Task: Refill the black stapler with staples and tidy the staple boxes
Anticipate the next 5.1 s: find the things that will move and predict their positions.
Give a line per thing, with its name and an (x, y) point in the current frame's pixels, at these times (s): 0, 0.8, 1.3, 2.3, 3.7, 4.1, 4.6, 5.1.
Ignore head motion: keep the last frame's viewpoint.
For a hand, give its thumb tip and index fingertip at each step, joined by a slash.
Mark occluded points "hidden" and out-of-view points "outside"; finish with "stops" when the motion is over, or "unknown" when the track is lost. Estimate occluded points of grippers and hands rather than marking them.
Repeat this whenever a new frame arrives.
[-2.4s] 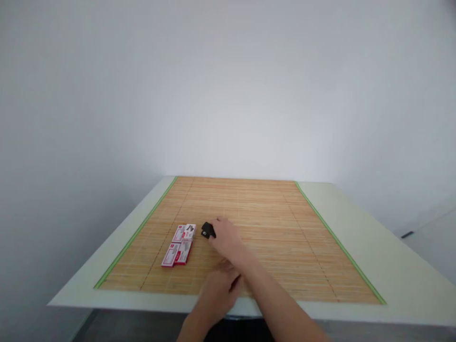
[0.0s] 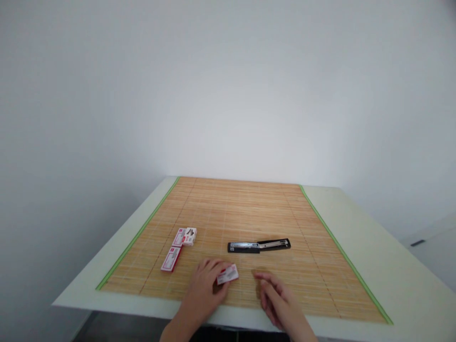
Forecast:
black stapler: (259, 246) (259, 246) (259, 246) (259, 246) (262, 253) (263, 259) stops
red and white staple box: (227, 275) (249, 279) stops
strip of metal staples: hidden hidden hidden (253, 273) (245, 256) (245, 258) hidden hidden
left hand: (223, 282)/(234, 266) (248, 293)/(250, 261) (236, 288)/(235, 272) (235, 285)/(236, 270) (240, 263)/(238, 253) (242, 267)/(240, 258) stops
right hand: (261, 278)/(253, 277) (271, 278)/(266, 280) (261, 288)/(256, 270) (261, 276)/(262, 280) (250, 261)/(248, 260) (248, 260)/(247, 259) (255, 261)/(253, 266) (295, 254)/(297, 248)

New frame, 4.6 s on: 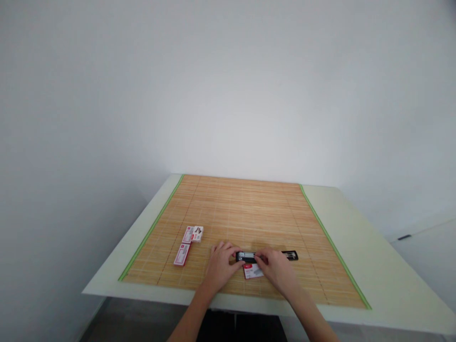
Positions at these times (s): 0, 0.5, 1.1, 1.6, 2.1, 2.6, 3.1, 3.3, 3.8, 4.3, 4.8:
black stapler: (265, 256) (265, 256) (246, 253) (250, 253) (264, 250) (264, 256) (261, 257) stops
red and white staple box: (253, 272) (253, 272) (253, 272) (253, 272) (256, 274) (237, 264) (246, 267) (251, 266) stops
red and white staple box: (188, 234) (188, 234) (188, 234) (188, 234) (188, 234) (188, 234) (188, 234) (188, 234) (188, 234) (189, 233) (243, 262)
left hand: (245, 262)/(244, 253) (246, 261)/(243, 253) (244, 260)/(243, 254) (244, 260)/(241, 256) (257, 287)/(264, 265) (240, 283)/(240, 255) (249, 284)/(250, 257) (255, 281)/(253, 258) (243, 267)/(236, 239) (192, 238)/(189, 224) (249, 274)/(246, 251)
right hand: (257, 257)/(255, 261) (293, 253)/(295, 246) (245, 255)/(245, 249) (253, 257)/(254, 253) (269, 259)/(272, 261) (269, 267)/(269, 265) (264, 266)/(265, 264) (264, 266)/(262, 266) (272, 267)/(268, 259) (274, 268)/(268, 261) (263, 269)/(263, 259)

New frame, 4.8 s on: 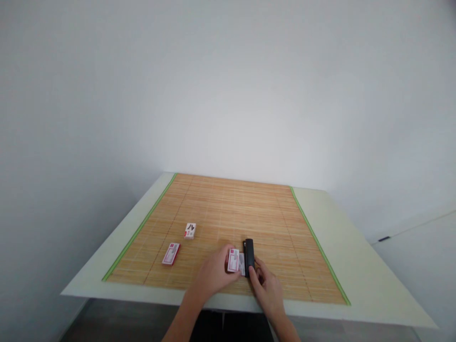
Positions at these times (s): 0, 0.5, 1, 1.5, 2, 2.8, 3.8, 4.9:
black stapler: (249, 256) (249, 256) (249, 256) (249, 256) (249, 256) (249, 256) (249, 256) (294, 248)
red and white staple box: (171, 254) (171, 254) (171, 254) (203, 253) (240, 262) (241, 264) (241, 264) (288, 254)
small white staple box with a picture: (190, 230) (190, 230) (190, 230) (190, 230) (190, 230) (190, 230) (240, 243) (281, 237)
left hand: (238, 272)/(237, 250) (243, 275)/(242, 263) (205, 260)/(202, 240) (209, 259)/(207, 243) (244, 280)/(244, 259) (189, 224)/(187, 226) (239, 240)/(240, 245) (281, 249)/(283, 242)
right hand: (252, 268)/(253, 258) (253, 269)/(253, 258) (257, 270)/(260, 255) (255, 272)/(256, 257) (255, 272)/(254, 259) (251, 279)/(259, 257) (246, 278)/(252, 255) (295, 269)/(293, 250)

